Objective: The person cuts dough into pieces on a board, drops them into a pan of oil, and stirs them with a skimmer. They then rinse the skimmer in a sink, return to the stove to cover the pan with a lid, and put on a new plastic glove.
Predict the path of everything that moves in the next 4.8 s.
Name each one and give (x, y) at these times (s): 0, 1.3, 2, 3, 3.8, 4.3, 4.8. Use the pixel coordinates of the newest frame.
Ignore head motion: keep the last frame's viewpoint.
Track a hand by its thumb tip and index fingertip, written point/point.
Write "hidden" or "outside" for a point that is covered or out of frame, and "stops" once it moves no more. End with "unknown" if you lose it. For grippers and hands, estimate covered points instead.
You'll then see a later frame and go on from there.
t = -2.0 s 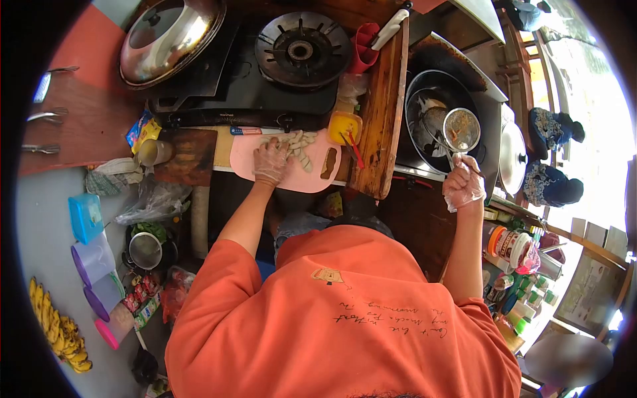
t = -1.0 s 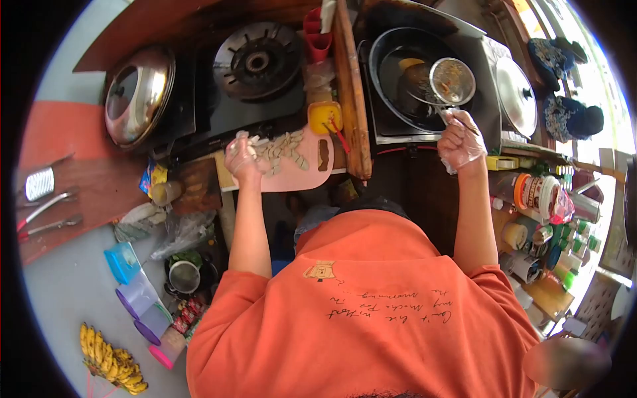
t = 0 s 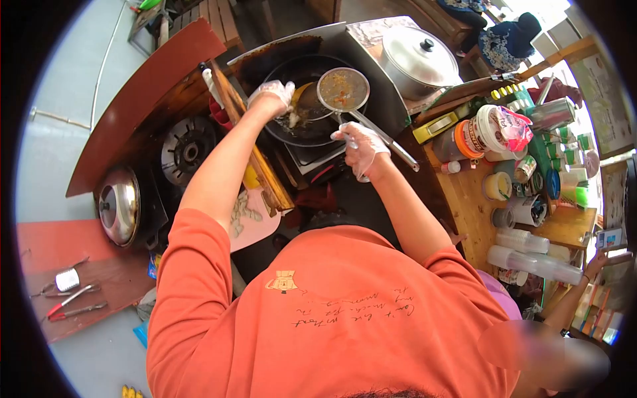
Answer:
round metal mesh skimmer: (342, 90) (304, 93) (322, 91) (323, 98) (330, 89) (345, 86) (334, 86)
handful of pale dough pieces: (241, 205) (243, 201) (245, 202) (230, 191) (215, 127) (292, 110) (290, 112)
left hand: (291, 84)/(279, 90) (254, 201)/(241, 189) (256, 197)/(253, 189) (240, 189)/(237, 187) (223, 115)/(222, 113) (300, 105)/(290, 105) (188, 120)/(190, 111)
right hand: (343, 127)/(339, 133) (325, 115)/(323, 126) (326, 122)/(321, 133) (320, 138)/(312, 141) (343, 146)/(331, 135) (353, 141)/(349, 138) (347, 124)/(345, 132)

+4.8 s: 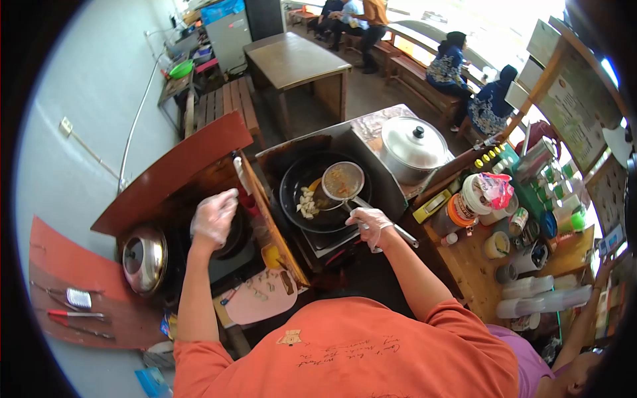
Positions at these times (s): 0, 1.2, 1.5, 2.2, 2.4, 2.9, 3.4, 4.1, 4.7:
round metal mesh skimmer: (342, 181) (325, 196) (325, 198) (326, 204) (323, 205) (320, 207) (318, 205) (339, 198) (335, 196)
handful of pale dough pieces: (261, 288) (261, 277) (259, 283) (260, 288) (265, 290) (262, 287) (238, 270) (304, 200) (304, 200)
left hand: (231, 200)/(233, 193) (275, 274)/(268, 267) (270, 284)/(265, 277) (271, 289)/(264, 282) (271, 290)/(268, 287) (264, 287)/(266, 279) (230, 255)/(232, 259) (303, 180)/(296, 187) (224, 194)/(229, 182)
right hand: (354, 212)/(352, 218) (346, 219)/(346, 226) (347, 221)/(347, 228) (345, 221)/(345, 231) (342, 223)/(342, 231) (338, 224)/(339, 233) (336, 223)/(337, 230) (353, 223)/(353, 229) (351, 224)/(350, 229)

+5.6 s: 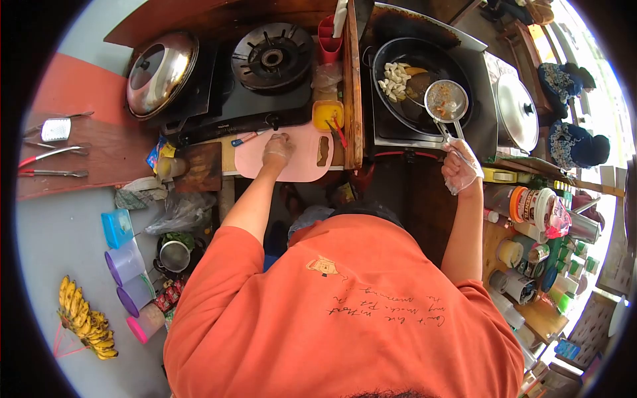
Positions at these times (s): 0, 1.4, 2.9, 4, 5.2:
round metal mesh skimmer: (446, 101) (450, 93) (408, 107) (411, 115) (419, 135)
left hand: (290, 141)/(287, 136) (447, 117)/(444, 110) (403, 79)/(397, 81) (405, 99)/(402, 103) (420, 99)/(411, 100)
right hand: (454, 136)/(450, 146) (425, 102)/(427, 102) (289, 301)/(284, 300) (308, 308)/(300, 305) (302, 294)/(300, 293)

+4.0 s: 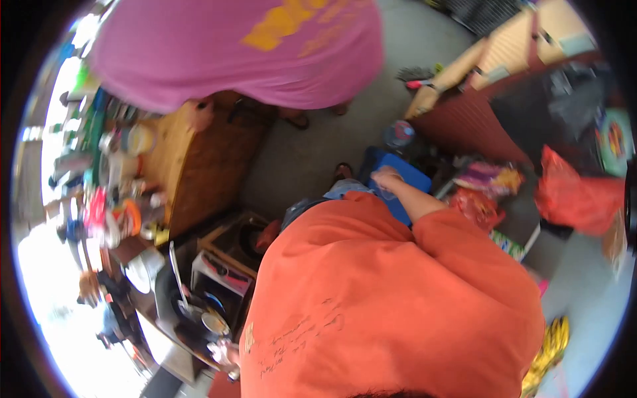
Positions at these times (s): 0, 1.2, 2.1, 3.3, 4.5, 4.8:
round metal mesh skimmer: (214, 322) (211, 329) (211, 308) (422, 54) outside outside
blue plastic stool: (400, 183) (382, 180) (394, 185) (406, 190) (406, 190) hidden
left hand: (216, 336)/(218, 333) (208, 349)/(213, 347) (201, 331)/(207, 329) (412, 47)/(413, 43) outside outside
right hand: (375, 176)/(381, 184) (371, 193)/(372, 196) (386, 192)/(391, 199) (388, 227)/(386, 231) (461, 100)/(451, 102) (461, 110)/(453, 108)

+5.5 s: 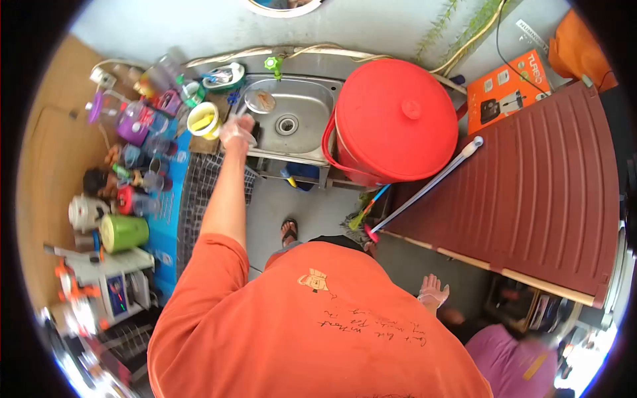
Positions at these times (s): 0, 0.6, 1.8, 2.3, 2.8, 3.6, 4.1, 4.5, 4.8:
round metal mesh skimmer: (260, 101) (271, 116) (271, 109) (287, 94) (291, 102) (282, 102) (281, 102) (288, 91) (289, 89)
left hand: (236, 113)/(238, 114) (264, 157)/(268, 160) (260, 147)/(264, 152) (285, 142)/(290, 148) (282, 53)/(270, 56) (277, 58)/(279, 64) stops
right hand: (448, 284)/(438, 278) (370, 290)/(361, 291) (342, 242)/(344, 244) (278, 133)/(275, 139) (290, 127)/(289, 133) (281, 122)/(284, 127) (282, 123)/(285, 124) (288, 113)/(289, 115) (290, 111)/(291, 114)

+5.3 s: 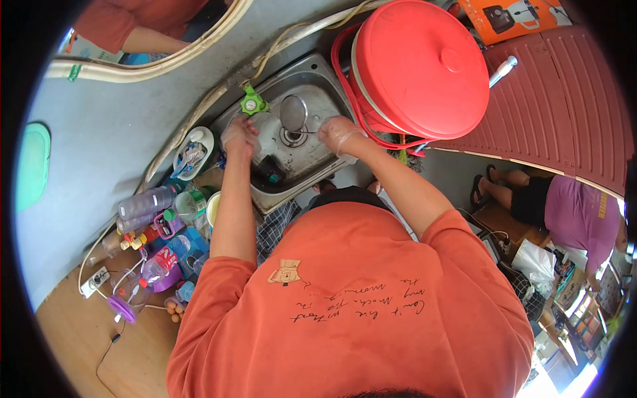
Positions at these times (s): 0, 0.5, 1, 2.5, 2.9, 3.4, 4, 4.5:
round metal mesh skimmer: (293, 113) (281, 118) (276, 122) (283, 115) (277, 112) (295, 107) (308, 124) (302, 139)
left hand: (239, 111)/(246, 113) (245, 86)/(239, 93) (251, 88)/(257, 109) (248, 88)/(260, 110) (251, 89)/(260, 108) (264, 110)/(249, 114) (301, 199)/(285, 199) (328, 223)/(313, 214)
right hand: (319, 134)/(325, 134) (307, 140)/(305, 142) (298, 138)/(296, 142) (305, 124)/(299, 126) (302, 117)/(296, 118) (330, 114)/(323, 118) (335, 146)/(327, 156) (339, 171)/(339, 172)

